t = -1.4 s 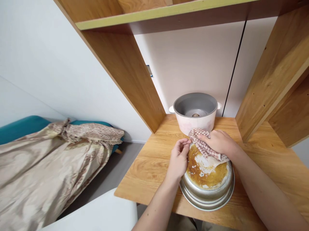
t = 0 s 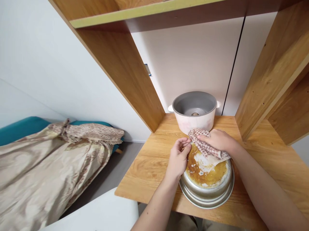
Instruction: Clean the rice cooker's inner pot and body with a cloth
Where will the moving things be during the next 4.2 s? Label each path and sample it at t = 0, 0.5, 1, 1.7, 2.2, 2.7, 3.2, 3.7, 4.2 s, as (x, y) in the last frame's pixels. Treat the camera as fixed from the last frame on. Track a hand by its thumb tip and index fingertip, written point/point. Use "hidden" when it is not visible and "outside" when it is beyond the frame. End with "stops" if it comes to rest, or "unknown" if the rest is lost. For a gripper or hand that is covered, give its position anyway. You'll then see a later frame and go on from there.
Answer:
stained metal inner pot: (207, 173) (207, 173) (207, 173) (208, 174) (207, 174) (207, 174) (208, 174) (208, 175) (202, 168)
left hand: (193, 143)/(188, 140) (193, 144)/(187, 141) (192, 144)/(188, 141) (192, 145)/(189, 143) (192, 145)/(190, 143) (192, 145)/(190, 144) (191, 146)/(191, 143) (190, 146)/(193, 143) (228, 189)/(230, 178)

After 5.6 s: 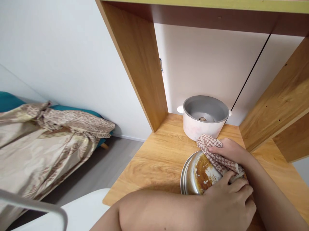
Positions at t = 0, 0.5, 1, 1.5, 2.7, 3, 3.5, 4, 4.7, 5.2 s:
left hand: (253, 209)/(247, 202) (253, 207)/(247, 202) (255, 207)/(247, 203) (254, 207)/(247, 202) (254, 206)/(246, 201) (254, 205)/(247, 201) stops

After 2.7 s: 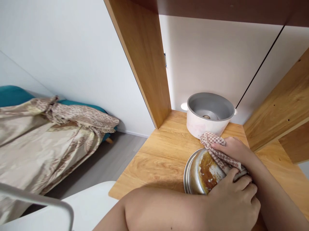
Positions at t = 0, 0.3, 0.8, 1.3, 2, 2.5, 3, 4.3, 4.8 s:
left hand: (258, 206)/(250, 201) (259, 205)/(251, 201) (259, 204)/(250, 201) (260, 203)/(250, 199) (260, 202)/(250, 200) (261, 204)/(251, 200) (259, 204)/(251, 199) (254, 215)/(249, 213) (254, 215)/(249, 214)
right hand: (211, 143)/(222, 153) (211, 142)/(223, 153) (211, 143)/(222, 153) (211, 145)/(215, 151) (211, 145)/(216, 150) (210, 145)/(216, 151) (211, 146)/(218, 152) stops

